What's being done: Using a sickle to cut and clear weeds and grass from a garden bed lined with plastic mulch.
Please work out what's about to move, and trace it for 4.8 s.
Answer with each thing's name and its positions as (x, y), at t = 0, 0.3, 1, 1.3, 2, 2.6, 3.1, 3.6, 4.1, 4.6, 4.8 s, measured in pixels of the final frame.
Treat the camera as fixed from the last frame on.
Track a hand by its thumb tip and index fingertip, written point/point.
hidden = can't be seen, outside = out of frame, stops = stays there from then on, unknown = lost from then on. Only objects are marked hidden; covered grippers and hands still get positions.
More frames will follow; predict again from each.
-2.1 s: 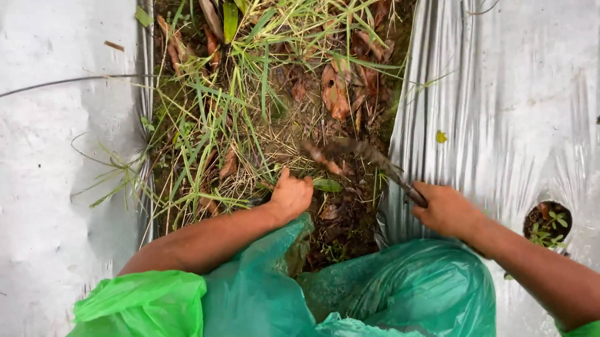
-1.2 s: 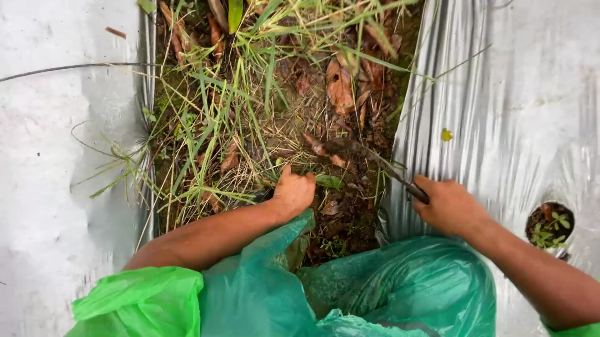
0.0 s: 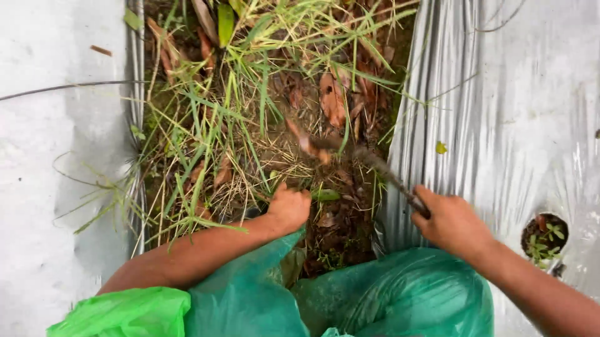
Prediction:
curved metal sickle: (380, 166) (400, 146) (400, 152) (390, 171) (359, 146) (396, 98) (365, 151) (385, 129) (376, 127) (301, 16) (277, 93)
clump of long green grass: (232, 84) (232, 84) (232, 84) (232, 84) (232, 84) (232, 84) (232, 84) (243, 34) (154, 7) (176, 100) (180, 106)
narrow brown dead leaf: (308, 142) (309, 110) (321, 138) (327, 161) hidden hidden (306, 141) stops
left hand: (301, 203)/(301, 201) (304, 206)/(305, 208) (300, 220)/(301, 227) (326, 228)/(314, 207) (297, 125)/(283, 108) (307, 165)/(289, 148) (275, 124)/(284, 114) (229, 55)/(268, 44) (195, 71)/(197, 20) (215, 89)/(212, 93) (210, 92)/(207, 91)
right hand: (416, 215)/(421, 208) (417, 207)/(422, 200) (447, 221)/(454, 210) (435, 217)/(440, 216) (394, 204)/(404, 210) (393, 174)/(412, 182) (401, 199)/(413, 199) (389, 185)/(410, 192) (380, 180)/(392, 177) (301, 84)/(304, 77) (291, 136)/(296, 123)

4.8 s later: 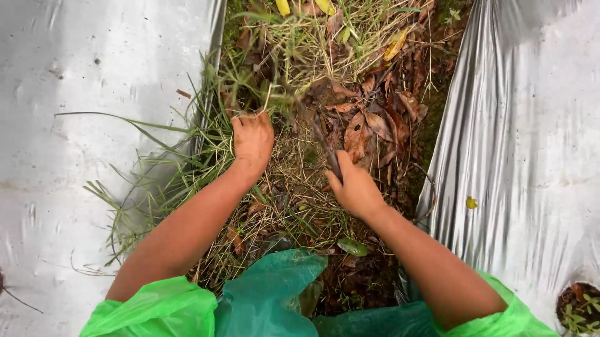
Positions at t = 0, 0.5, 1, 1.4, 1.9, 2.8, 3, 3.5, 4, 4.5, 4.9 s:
curved metal sickle: (322, 136) (343, 99) (356, 141) (361, 100) (310, 151) (382, 92) (318, 128) (345, 79) (312, 121) (416, 85) (317, 132)
clump of long green grass: (230, 136) (239, 145) (232, 154) (230, 153) (229, 162) (231, 168) (229, 171) (230, 172) (231, 173) (230, 167) (235, 175)
left hand: (258, 126)/(255, 125) (265, 131)/(260, 126) (260, 136)/(255, 129) (252, 132)/(250, 138) (255, 138)/(254, 139) (267, 142)/(255, 137) (265, 143)/(253, 137) (265, 145)/(254, 137) (262, 150)/(253, 142) (266, 146)/(254, 141) (268, 148)/(258, 150)
right hand: (329, 175)/(335, 164) (350, 159)/(357, 145) (388, 190)/(392, 175) (363, 170)/(373, 171) (336, 194)/(342, 181) (333, 152)/(335, 153) (327, 171)/(332, 156) (336, 142)/(336, 135) (324, 167)/(327, 156) (341, 137)/(342, 140) (328, 173)/(332, 154)

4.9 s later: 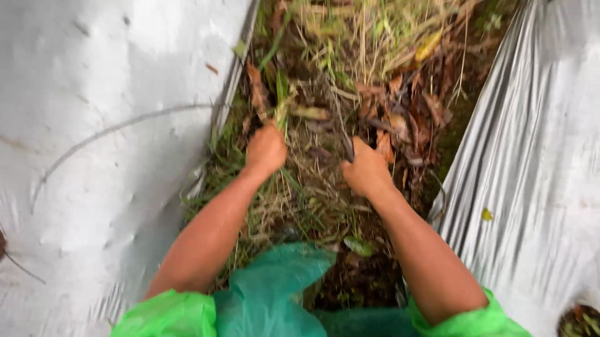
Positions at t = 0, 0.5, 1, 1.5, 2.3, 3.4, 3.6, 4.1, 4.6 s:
curved metal sickle: (339, 122) (476, 101) (330, 113) (408, 87) (499, 111) (516, 118) (467, 118) (490, 117) (462, 128)
clump of long green grass: (249, 157) (260, 157) (259, 166) (276, 207) (316, 201) (308, 208) stops
left hand: (286, 133)/(274, 134) (283, 134)/(278, 136) (286, 139)/(283, 147) (301, 191)/(298, 189) (352, 220)/(345, 192) (362, 95)/(360, 92) (355, 104)/(349, 104) (322, 129)/(319, 130) (331, 169)/(328, 148)
right hand: (346, 165)/(351, 146) (368, 140)/(372, 139) (345, 170)/(350, 156) (362, 152)/(363, 151) (439, 170)/(445, 169) (474, 180)/(484, 182) (427, 175)/(431, 172) (425, 181)/(427, 179) (450, 184)/(453, 179)

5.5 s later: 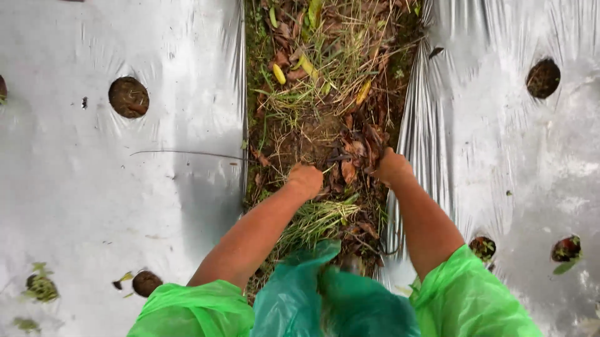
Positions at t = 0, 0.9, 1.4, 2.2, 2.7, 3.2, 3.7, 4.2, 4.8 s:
curved metal sickle: (375, 146) (406, 100) (410, 103) (401, 103) (373, 119) (391, 106) (419, 101) (364, 113) (358, 115)
bunch of dry grass and weeds: (314, 89) (314, 89) (303, 77) (301, 82) (290, 80) (298, 84) (286, 88) (274, 102) (271, 112)
left hand: (315, 187)/(308, 190) (348, 95)/(355, 84) (329, 92)/(326, 92) (322, 95)/(318, 101) (305, 88)/(305, 90) (325, 105)/(337, 87) (307, 101)/(307, 101) (304, 123)/(292, 109) (283, 115)/(286, 110)
right hand: (379, 171)/(388, 163) (402, 144)/(406, 142) (387, 143)/(392, 142) (385, 144)/(384, 141) (377, 153)/(372, 149) (383, 144)/(381, 142) (382, 147)/(385, 144) (366, 150)/(366, 145) (366, 149)/(364, 143)

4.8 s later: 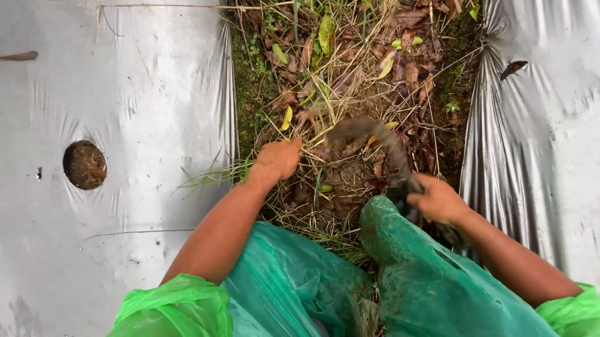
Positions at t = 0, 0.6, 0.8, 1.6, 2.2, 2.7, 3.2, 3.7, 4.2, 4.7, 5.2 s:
curved metal sickle: (397, 154) (372, 129) (382, 128) (356, 137) (346, 115) (363, 116) (359, 105) (340, 128) (359, 95) (331, 129) (335, 128)
bunch of dry grass and weeds: (286, 150) (283, 153) (284, 160) (277, 166) (282, 160) (296, 167) (302, 170) (306, 171) (313, 169) (313, 171) (320, 176)
curved yellow-green leaf: hidden hidden (250, 147) (250, 147) (250, 147) (250, 147) (250, 147) (264, 145) (171, 111) stops
left hand: (292, 158)/(298, 150) (288, 168)/(287, 164) (286, 171)/(287, 167) (275, 175)/(262, 153) (278, 182)/(281, 182) (301, 185)/(306, 188) (305, 183)/(312, 191) (314, 187)/(317, 191) (316, 190)/(319, 192) (317, 194)/(319, 195) (326, 200)/(329, 199)
right hand: (410, 203)/(406, 194) (393, 178)/(391, 176) (401, 169)/(399, 168) (390, 166)/(386, 159) (381, 137)/(387, 132) (364, 123)/(370, 103) (361, 109)/(363, 101) (365, 121)/(364, 111) (370, 89)/(377, 98) (355, 112)/(364, 122) (362, 110)/(369, 114)

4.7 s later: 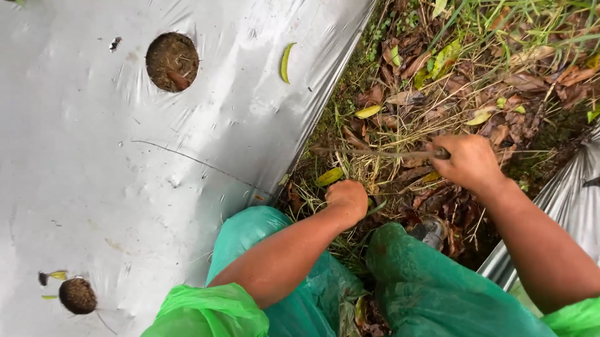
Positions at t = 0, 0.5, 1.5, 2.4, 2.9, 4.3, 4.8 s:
curved metal sickle: (403, 154) (410, 156) (450, 158) (479, 138) (430, 154) (450, 122) (422, 158)
bunch of dry grass and weeds: (358, 181) (366, 190) (373, 191) (375, 200) (372, 195) (370, 195) (378, 181)
left hand: (350, 203)/(350, 205) (360, 214)/(360, 213) (369, 206)/(368, 209) (375, 216)/(367, 219) (367, 211)/(368, 194) (368, 208)/(373, 191) (380, 191)/(387, 181)
right hand: (436, 152)/(439, 164) (448, 154)/(452, 161) (484, 193)/(494, 200) (470, 193)/(478, 204) (449, 175)/(457, 169) (477, 144)/(477, 147) (436, 198)/(448, 205)

